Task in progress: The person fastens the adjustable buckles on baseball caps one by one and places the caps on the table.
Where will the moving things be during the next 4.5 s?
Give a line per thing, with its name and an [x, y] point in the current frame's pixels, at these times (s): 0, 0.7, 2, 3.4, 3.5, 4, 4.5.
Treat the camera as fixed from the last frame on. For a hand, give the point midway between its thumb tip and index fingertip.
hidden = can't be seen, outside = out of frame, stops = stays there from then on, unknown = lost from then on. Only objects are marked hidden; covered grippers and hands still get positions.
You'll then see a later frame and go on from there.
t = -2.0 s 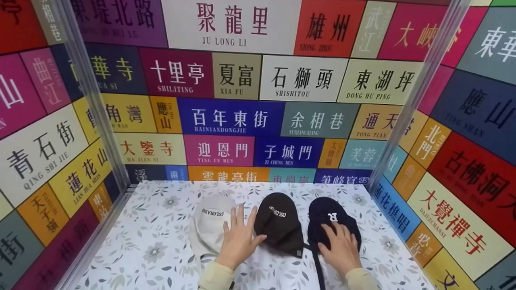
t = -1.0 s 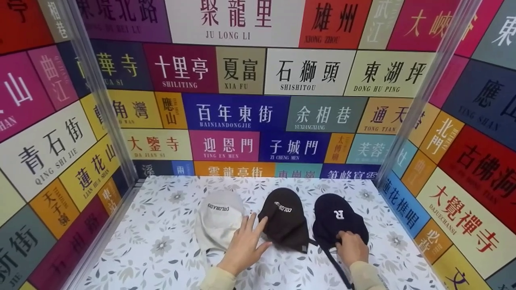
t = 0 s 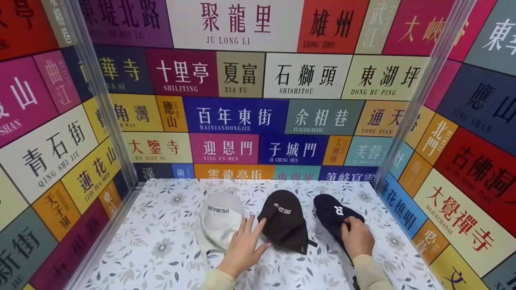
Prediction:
navy baseball cap with white R: [338, 217] [340, 214] [336, 196] [294, 221] [294, 221] [298, 214] [298, 215]
left hand: [272, 226] [273, 229] [279, 230] [294, 203] [293, 202] [292, 203] [292, 209]
right hand: [348, 218] [356, 209] [357, 181] [301, 194] [303, 191] [328, 200] [322, 205]

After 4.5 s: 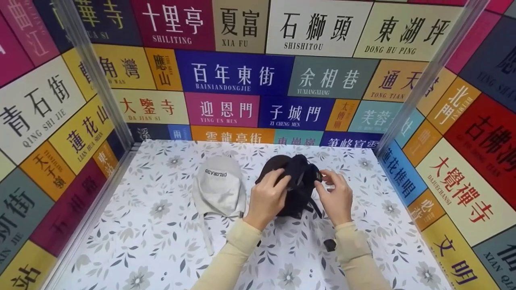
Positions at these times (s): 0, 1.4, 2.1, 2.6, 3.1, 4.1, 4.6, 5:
navy baseball cap with white R: [298, 182] [295, 183] [290, 182] [283, 179] [281, 182] [282, 187] stops
left hand: [292, 177] [293, 179] [296, 174] [310, 186] [305, 185] stops
right hand: [323, 172] [316, 189] [317, 181] [319, 180] [320, 180] [319, 177] [317, 177] [314, 179]

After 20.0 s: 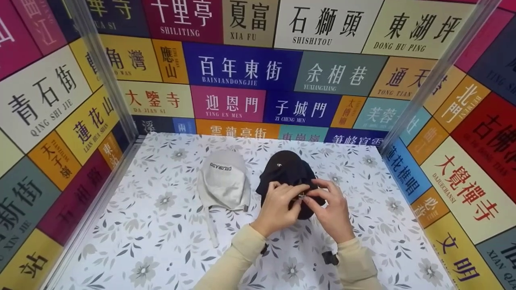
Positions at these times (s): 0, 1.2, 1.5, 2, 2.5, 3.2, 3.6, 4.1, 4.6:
navy baseball cap with white R: [287, 188] [288, 189] [288, 189] [290, 192] [290, 197] [291, 204] [295, 207] [303, 199] [314, 181]
left hand: [309, 188] [307, 190] [307, 190] [308, 198] [308, 206] [310, 215] [310, 215] [312, 212] [306, 205]
right hand: [310, 193] [307, 191] [311, 189] [319, 179] [313, 170] [302, 185] [303, 188] [312, 180] [327, 161]

